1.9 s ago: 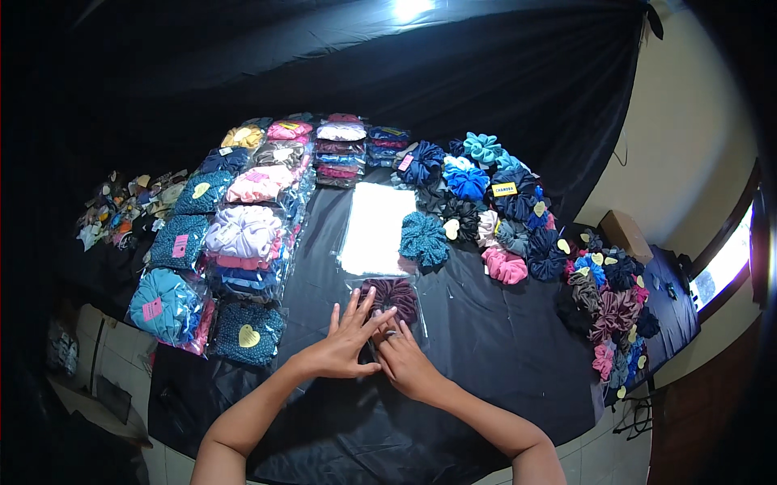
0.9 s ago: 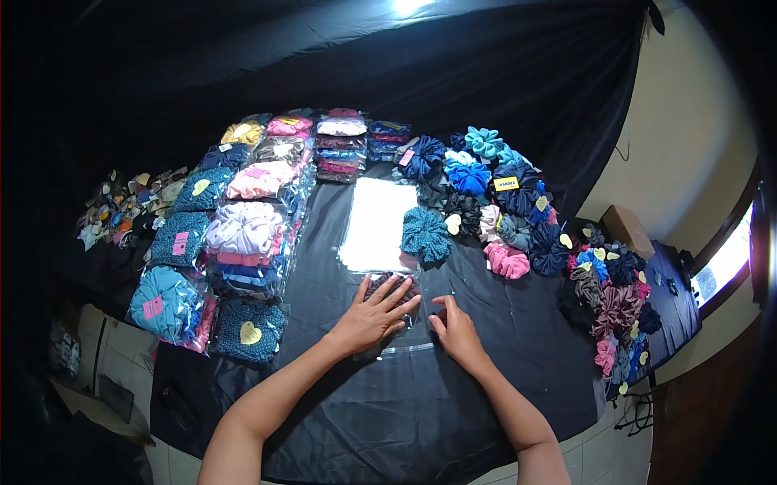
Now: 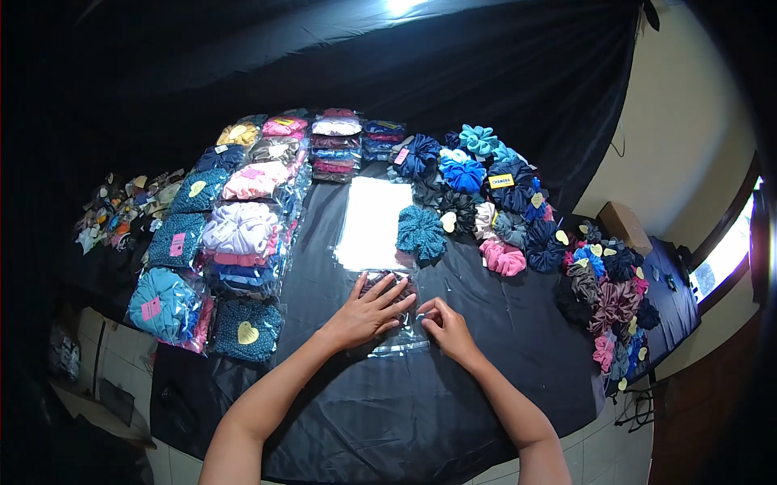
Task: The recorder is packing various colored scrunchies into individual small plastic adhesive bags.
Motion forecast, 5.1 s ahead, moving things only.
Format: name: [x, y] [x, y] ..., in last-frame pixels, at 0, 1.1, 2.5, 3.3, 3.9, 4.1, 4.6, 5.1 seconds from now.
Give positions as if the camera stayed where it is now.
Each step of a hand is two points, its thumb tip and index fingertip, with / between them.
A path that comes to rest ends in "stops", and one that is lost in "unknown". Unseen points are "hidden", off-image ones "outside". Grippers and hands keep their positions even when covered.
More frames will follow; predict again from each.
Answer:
maroon scrunchie in clear plastic bag: [386, 299] [386, 299] [387, 298] [387, 298] [387, 300] [387, 299] [387, 290] [387, 316]
left hand: [398, 325]/[414, 298] [369, 340]/[376, 331] [359, 320]/[356, 318] [354, 313]/[344, 304] [360, 324]/[358, 311] [360, 330]/[359, 309] [357, 303]/[353, 290] [358, 294]/[347, 298]
right hand: [425, 323]/[421, 310] [418, 323]/[420, 320] [421, 313]/[420, 314] [424, 317]/[420, 310] [409, 325]/[413, 307] [408, 332]/[413, 306] [417, 308]/[418, 294] [415, 292]/[417, 296]

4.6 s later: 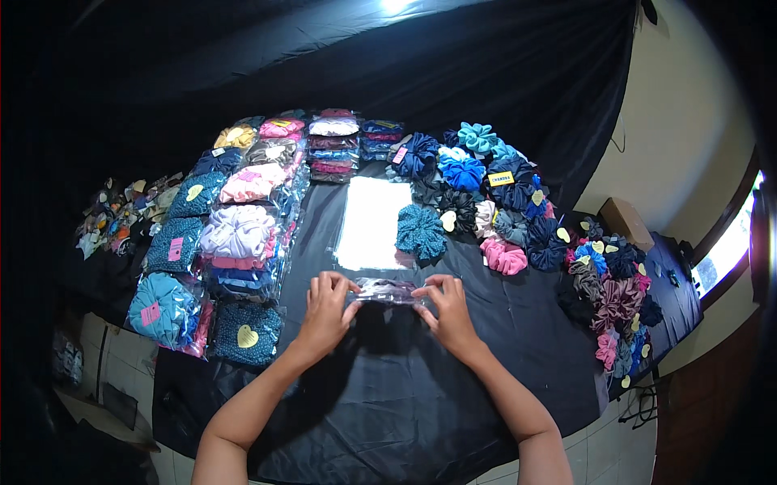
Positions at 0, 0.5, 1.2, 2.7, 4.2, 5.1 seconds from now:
maroon scrunchie in clear plastic bag: [387, 291] [388, 317] [393, 319] [389, 321] [388, 321] [254, 324]
left hand: [357, 305]/[352, 292] [358, 295]/[347, 299] [383, 314]/[377, 284] [389, 325]/[380, 293] [375, 316]/[346, 285] [243, 318]/[240, 307]
right hand: [418, 309]/[418, 294] [416, 292]/[418, 296] [417, 295]/[419, 285] [391, 324]/[395, 294] [398, 319]/[408, 293] [260, 324]/[276, 300]

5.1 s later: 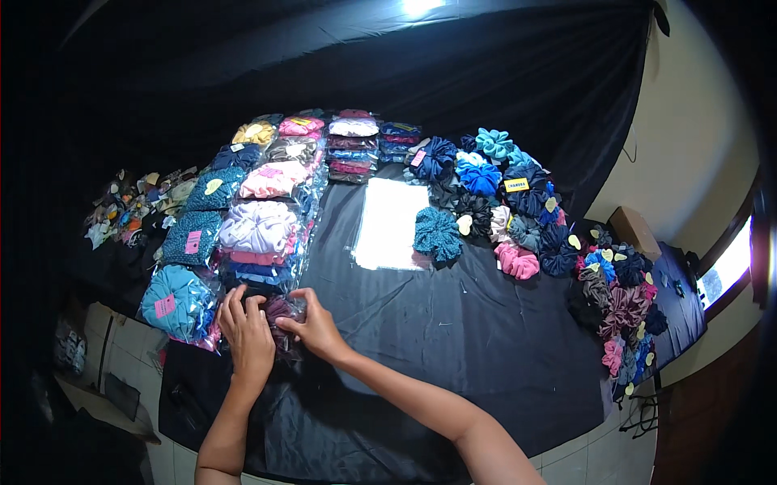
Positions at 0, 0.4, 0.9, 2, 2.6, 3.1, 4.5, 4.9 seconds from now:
pink scrunchie: [517, 261] [517, 261] [517, 261] [424, 304] [405, 321] stops
left hand: [260, 312]/[256, 301] [261, 319]/[255, 306] [260, 313]/[256, 303] [380, 317]/[376, 299] [373, 308]/[377, 292] [385, 241]/[386, 233] [386, 222]/[381, 221] [385, 204]/[384, 206]
right hand: [275, 319]/[292, 296] [276, 317]/[289, 294] [302, 325]/[296, 304] [448, 283]/[437, 281] [387, 353]/[393, 317] [393, 351]/[390, 316] [399, 342]/[393, 313] [398, 342]/[392, 313]

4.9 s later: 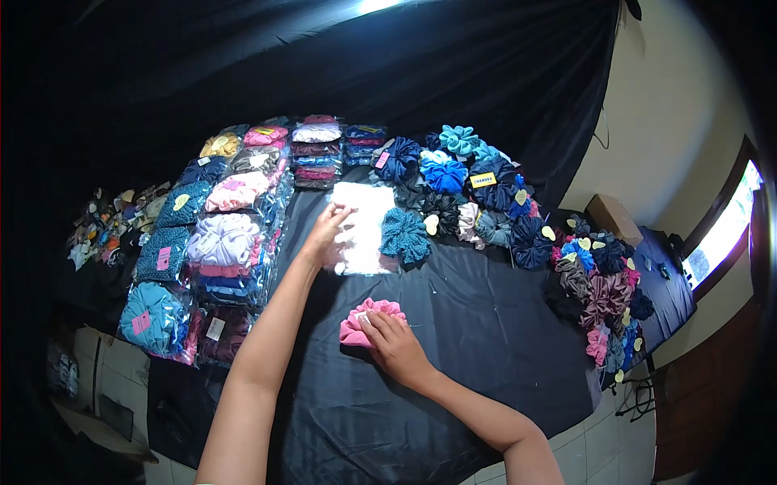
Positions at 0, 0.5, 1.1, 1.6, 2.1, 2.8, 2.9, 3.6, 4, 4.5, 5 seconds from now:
pink scrunchie: [371, 324] [375, 323] [372, 347] [376, 349] [378, 346] [381, 345] [381, 345] [380, 328] [372, 319] [373, 316] [369, 306]
clear plastic adhesive bag: [362, 228] [366, 223] [362, 320] [365, 317] [363, 318] [362, 316] [361, 315] [362, 316] [364, 317] [366, 314] [369, 312]
left hand: [349, 209]/[348, 210] [357, 219]/[356, 220] [352, 328]/[349, 321] [353, 345]/[359, 332] [354, 346]/[360, 333] [354, 342]/[364, 319] [355, 341]/[367, 316] [357, 343]/[375, 321] [362, 345]/[377, 319] [358, 354]/[370, 316] [351, 354]/[369, 313]
right hand: [371, 347]/[361, 318] [376, 343]/[366, 316] [389, 340]/[378, 327] [388, 339]/[386, 325] [387, 342]/[390, 324] [380, 368]/[370, 346] [380, 368]/[370, 345] [375, 353]/[373, 334] [365, 351]/[362, 334] [369, 343]/[366, 324] [365, 337]/[362, 309]

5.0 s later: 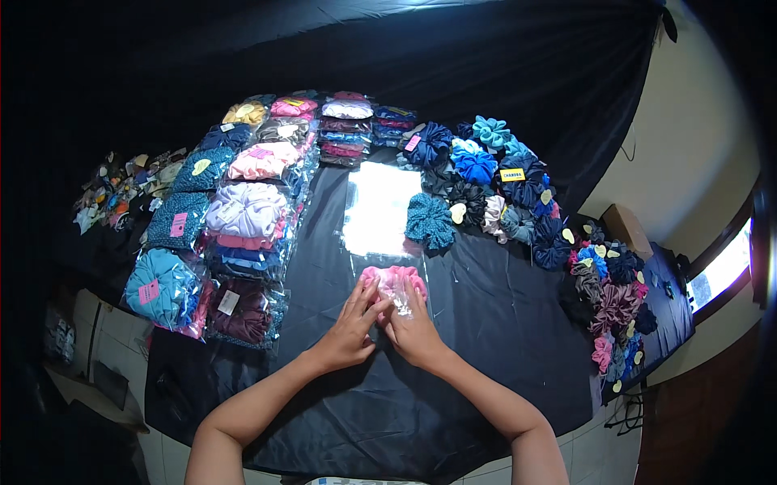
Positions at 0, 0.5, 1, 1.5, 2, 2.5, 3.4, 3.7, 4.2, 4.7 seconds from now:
left hand: [367, 337]/[392, 296] [378, 336]/[391, 290] [407, 286]/[413, 268] [407, 298]/[418, 275] [403, 304]/[417, 278] unknown
right hand: [383, 321]/[383, 292] [378, 306]/[379, 277] [375, 327]/[376, 304] [376, 341]/[383, 328] [428, 312]/[428, 301] [429, 314]/[426, 301] [427, 312]/[428, 312] [430, 309]/[432, 310] [430, 306]/[435, 307] [429, 310]/[425, 300]

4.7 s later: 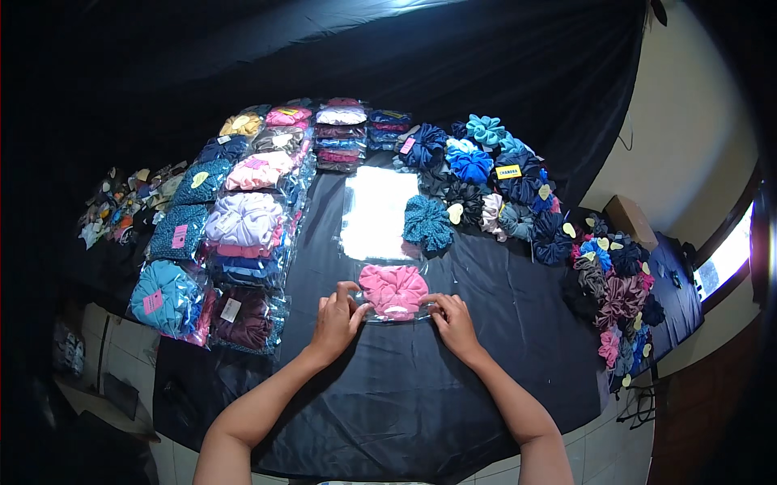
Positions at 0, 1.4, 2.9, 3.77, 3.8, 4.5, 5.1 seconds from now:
pink scrunchie: [392, 291] [396, 312] [395, 315] [397, 314] [397, 314] [383, 323] [250, 311]
clear plastic adhesive bag: [393, 293] [398, 312] [395, 315] [397, 314] [397, 314] [383, 323] [250, 314]
left hand: [367, 306]/[358, 301] [386, 306]/[382, 274] [398, 320]/[394, 290] [400, 323]/[394, 289] [400, 323]/[394, 289] [378, 336]/[354, 289] [255, 317]/[249, 298]
right hand: [430, 311]/[425, 301] [421, 290]/[427, 274] unknown

